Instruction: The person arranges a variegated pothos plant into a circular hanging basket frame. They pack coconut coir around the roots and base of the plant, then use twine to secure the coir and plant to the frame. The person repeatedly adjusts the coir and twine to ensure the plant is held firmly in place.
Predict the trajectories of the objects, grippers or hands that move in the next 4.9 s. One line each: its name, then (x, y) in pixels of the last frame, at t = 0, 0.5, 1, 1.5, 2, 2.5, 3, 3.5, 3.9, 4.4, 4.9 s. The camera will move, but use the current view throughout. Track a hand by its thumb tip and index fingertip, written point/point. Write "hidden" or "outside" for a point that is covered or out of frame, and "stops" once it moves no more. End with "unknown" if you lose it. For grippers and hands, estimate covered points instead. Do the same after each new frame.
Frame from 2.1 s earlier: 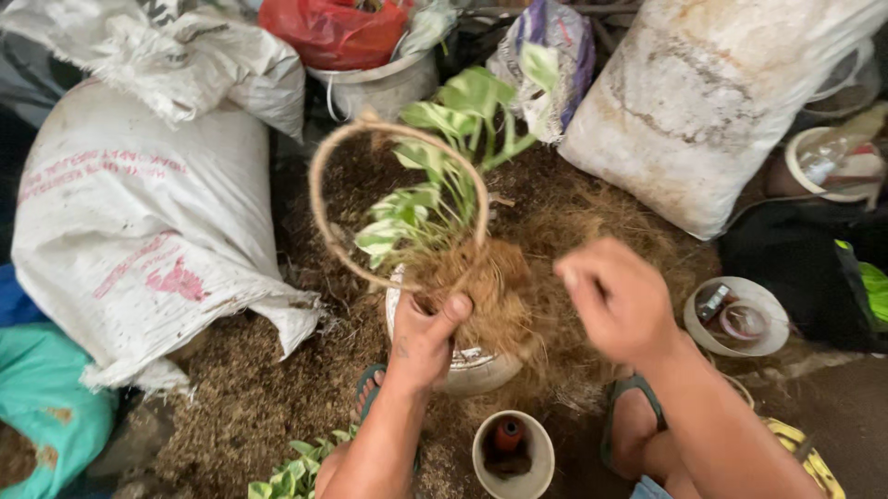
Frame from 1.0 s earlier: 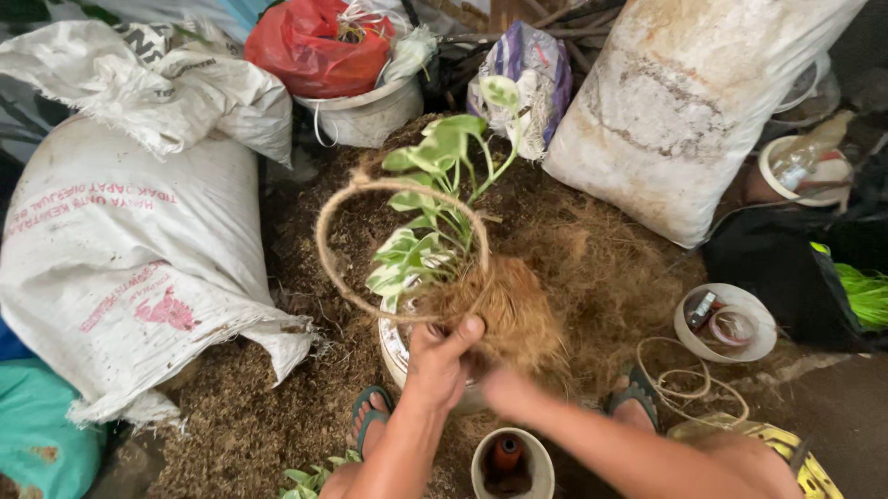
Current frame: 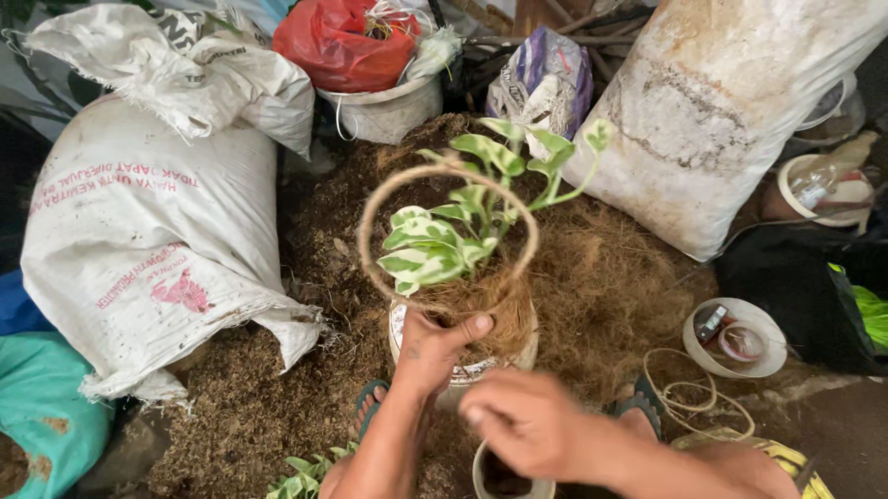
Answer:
variegated pothos in coir ball with rope hoop: (465, 252) (505, 267) (520, 319) (487, 386) (451, 294) (442, 286) (460, 337) outside (492, 440) (464, 317) (437, 309)
left hand: (489, 320)/(466, 277) (499, 326)/(479, 282) (482, 399)/(492, 299) (458, 443)/(442, 367) (436, 359)/(403, 310) (435, 370)/(379, 298) (445, 411)/(402, 310) outside/(500, 491) (458, 492)/(448, 403) (439, 377)/(400, 308) (419, 387)/(369, 319)
right hand: (488, 408)/(483, 406) (586, 267)/(582, 260) (561, 293)/(553, 275) (589, 279)/(574, 267) outside/(525, 494) (568, 444)/(548, 435) (553, 372)/(539, 363) (546, 325)/(525, 321) (575, 344)/(560, 325) (564, 489)/(553, 469) (571, 467)/(538, 447)

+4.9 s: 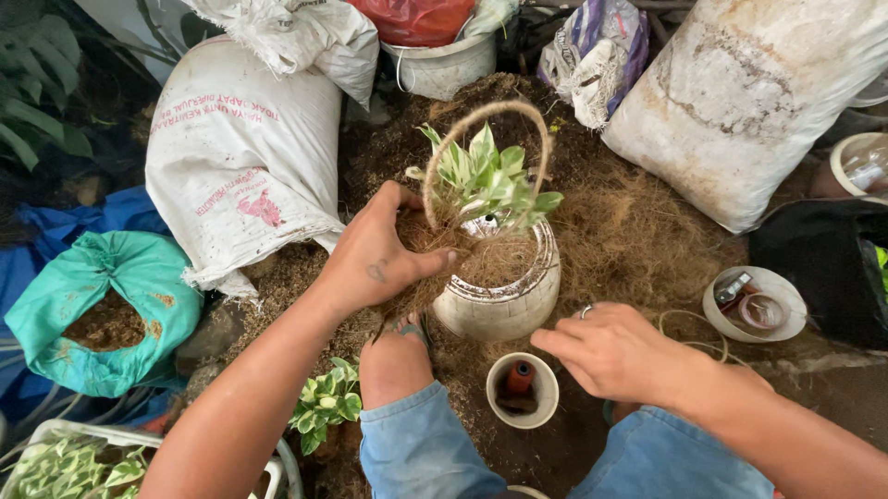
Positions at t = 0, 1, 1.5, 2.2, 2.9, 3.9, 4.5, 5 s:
variegated pothos in coir ball with rope hoop: (469, 201) (446, 245) (397, 197) (389, 210) (508, 349) (440, 211) (465, 232) (443, 258)
left hand: (448, 260)/(413, 206) (406, 311)/(403, 231) (379, 271)/(350, 211) (371, 263)/(352, 211) (476, 375)/(482, 293) (428, 271)/(398, 218) (442, 288)/(415, 244) (408, 317)/(398, 263)
right hand: (568, 357)/(541, 334) (648, 269)/(623, 256) (682, 383)/(661, 367) (634, 351)/(620, 349) (534, 166)/(517, 158) (590, 398)/(556, 377) (564, 428)/(544, 402) (681, 200)/(667, 187)

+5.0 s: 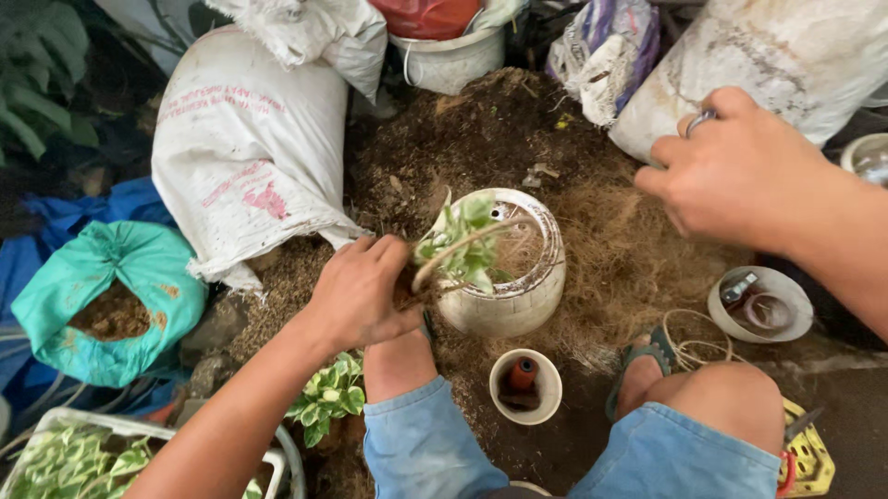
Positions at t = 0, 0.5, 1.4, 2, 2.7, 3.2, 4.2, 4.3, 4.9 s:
variegated pothos in coir ball with rope hoop: (447, 256) (415, 245) (403, 250) (406, 264) (426, 266) (390, 199) (398, 200) (406, 201) (409, 245)
left hand: (411, 314)/(402, 260) (383, 309)/(377, 238) (360, 304)/(345, 253) (360, 327)/(364, 256) (370, 326)/(365, 260) (366, 272)/(341, 210) (390, 259)/(353, 190) (399, 261)/(364, 193) (407, 294)/(375, 231)
right hand: (684, 203)/(670, 189) (657, 252)/(649, 249) (815, 192)/(781, 213) (656, 211)/(633, 211) (554, 269)/(558, 257) (685, 315)/(672, 300) (652, 262)/(654, 254) (641, 250)/(643, 241) (499, 296)/(507, 310)

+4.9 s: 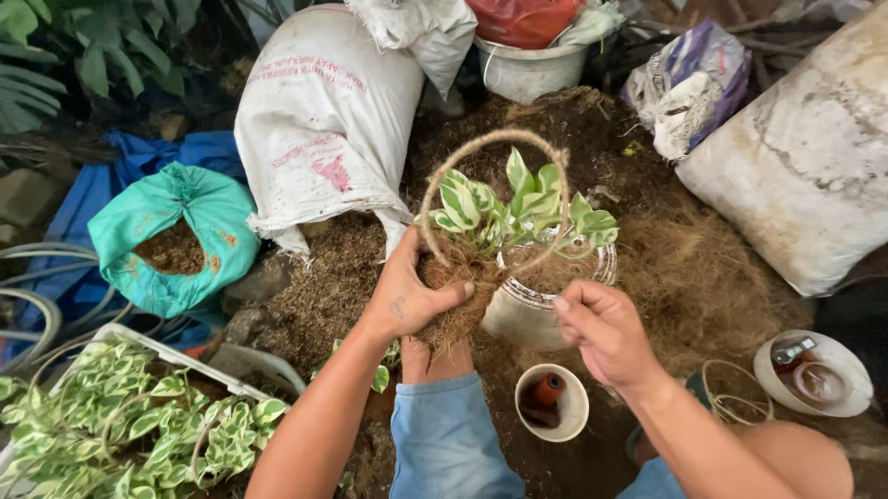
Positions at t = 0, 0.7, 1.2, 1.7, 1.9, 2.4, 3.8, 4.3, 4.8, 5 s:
variegated pothos in coir ball with rope hoop: (479, 238) (472, 269) (493, 272) (499, 276) (499, 282) (490, 275) (494, 236) (495, 231) (528, 265) (508, 244)
left hand: (469, 286)/(447, 219) (452, 303)/(443, 246) (458, 305)/(468, 250) (474, 305)/(483, 268) (477, 317)/(485, 274) (457, 310)/(479, 280) (504, 284)/(489, 244) (504, 277)/(492, 242) (509, 313)/(519, 270) (504, 295)/(504, 253)
right hand: (557, 305)/(563, 320) (523, 307)/(536, 327) (527, 300)/(536, 308) (537, 310)/(559, 331) (539, 314)/(558, 333) (595, 294)/(589, 298) (589, 309)/(585, 306) (493, 358)/(491, 345) (565, 264)/(557, 261) (492, 362)/(491, 341)

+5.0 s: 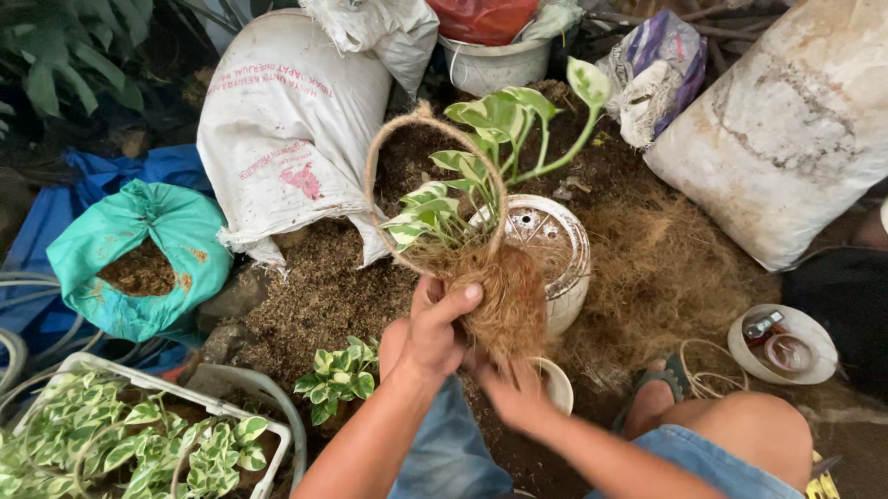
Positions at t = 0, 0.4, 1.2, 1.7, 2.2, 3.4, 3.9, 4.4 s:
variegated pothos in coir ball with rope hoop: (475, 238) (480, 240) (497, 243) (559, 263) (490, 232) hidden hidden (484, 235)
left hand: (473, 291)/(472, 247) (495, 305)/(481, 257) (514, 309)/(488, 254) (568, 349)/(526, 257) (525, 295)/(504, 251) (455, 277)/(433, 269) (446, 297)/(427, 287) (513, 272)/(503, 253)
right hand: (470, 358)/(467, 336) (552, 312)/(545, 307) (568, 292)/(563, 287) (609, 264)/(576, 257) (487, 365)/(483, 368) unknown

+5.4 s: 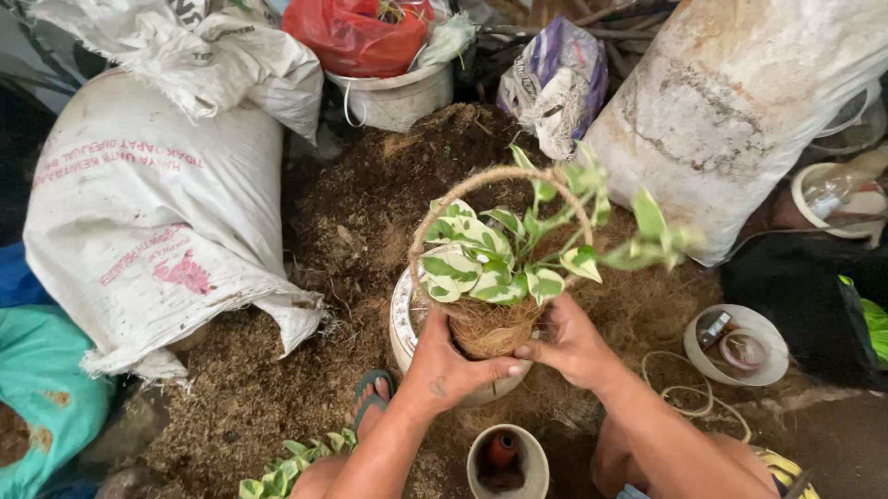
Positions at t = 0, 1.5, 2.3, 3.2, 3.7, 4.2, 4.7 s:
variegated pothos in coir ball with rope hoop: (499, 277) (470, 284) (436, 279) (421, 250) (416, 252) (442, 248) (476, 279)
left hand: (522, 366)/(467, 279) (470, 340)/(437, 309) (463, 326)/(452, 293) (448, 311)/(408, 269) (446, 312)/(401, 266) (459, 312)/(422, 270) (496, 333)/(453, 289)
right hand: (515, 349)/(517, 278) (557, 339)/(552, 333) (472, 376)/(475, 358) (617, 305)/(615, 291) (601, 316)/(606, 297) (717, 229)/(711, 226) (601, 265)/(615, 266)

